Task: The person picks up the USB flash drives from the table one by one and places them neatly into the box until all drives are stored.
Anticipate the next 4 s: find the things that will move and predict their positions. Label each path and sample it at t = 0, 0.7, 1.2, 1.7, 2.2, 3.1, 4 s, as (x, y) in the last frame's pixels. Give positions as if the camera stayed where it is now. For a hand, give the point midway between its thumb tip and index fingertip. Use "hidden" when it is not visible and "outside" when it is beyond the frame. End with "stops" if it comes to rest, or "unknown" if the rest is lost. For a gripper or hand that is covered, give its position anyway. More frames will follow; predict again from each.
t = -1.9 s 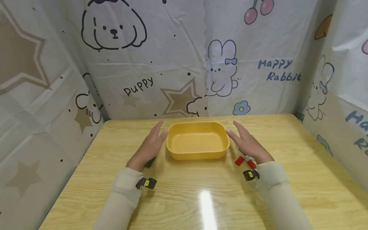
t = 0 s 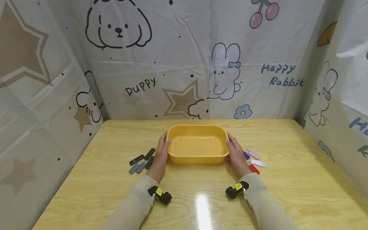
yellow plastic box: (198, 144) (199, 149) (198, 152) (198, 156) stops
left hand: (165, 135) (165, 137) (165, 138) (164, 140) (165, 142) (159, 135) (147, 150)

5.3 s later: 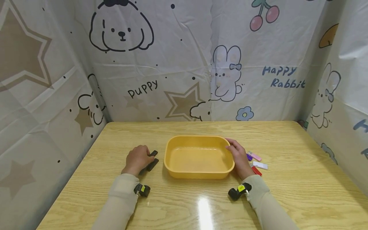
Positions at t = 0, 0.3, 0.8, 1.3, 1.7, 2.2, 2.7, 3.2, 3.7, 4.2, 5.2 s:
plain black USB drive: (153, 155) (153, 155) (153, 153) (155, 148) (162, 142) (168, 142) (176, 141) (183, 145) (185, 149) stops
left hand: (149, 156) (149, 156) (148, 155) (152, 149) (158, 143) (164, 142) (172, 142) (178, 145) (180, 148) stops

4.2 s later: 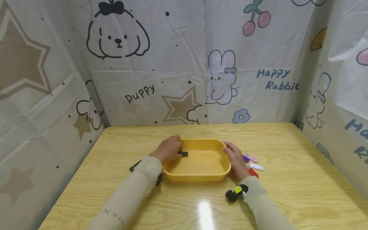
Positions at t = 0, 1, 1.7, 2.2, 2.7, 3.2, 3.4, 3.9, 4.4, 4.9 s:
left hand: (176, 153) (175, 151) (176, 153) (176, 153) (178, 151) (180, 147) (178, 146) (169, 140) (151, 139) (136, 148)

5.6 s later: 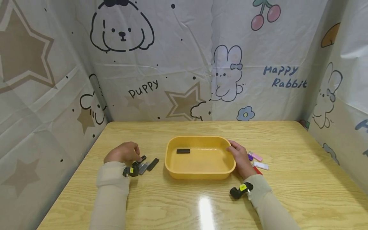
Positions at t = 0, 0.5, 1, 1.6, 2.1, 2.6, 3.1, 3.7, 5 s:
black USB drive with silver band: (141, 160) (142, 159) (142, 158) (142, 157) (142, 154) (144, 148) (147, 145) (153, 141) (171, 140)
left hand: (137, 156) (137, 158) (137, 158) (138, 158) (136, 156) (141, 150) (143, 146) (151, 141) (169, 139)

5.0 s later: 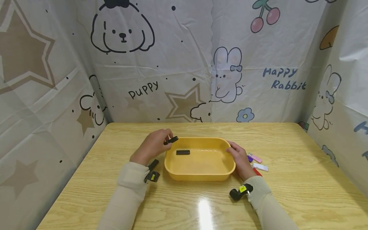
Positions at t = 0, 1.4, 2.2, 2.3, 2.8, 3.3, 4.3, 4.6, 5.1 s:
black USB drive with silver band: (171, 141) (183, 148) (186, 152) (186, 152) (186, 154) (186, 155) stops
left hand: (169, 141) (179, 149) (182, 152) (182, 152) (181, 154) stops

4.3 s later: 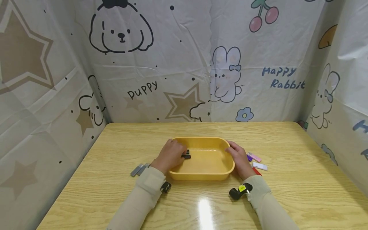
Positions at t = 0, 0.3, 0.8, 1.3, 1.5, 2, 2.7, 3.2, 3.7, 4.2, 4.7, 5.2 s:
left hand: (180, 155) (179, 156) (179, 156) (179, 155) (178, 155) (179, 155) (178, 153) (178, 153) (179, 153) (179, 154) (181, 153) (178, 147)

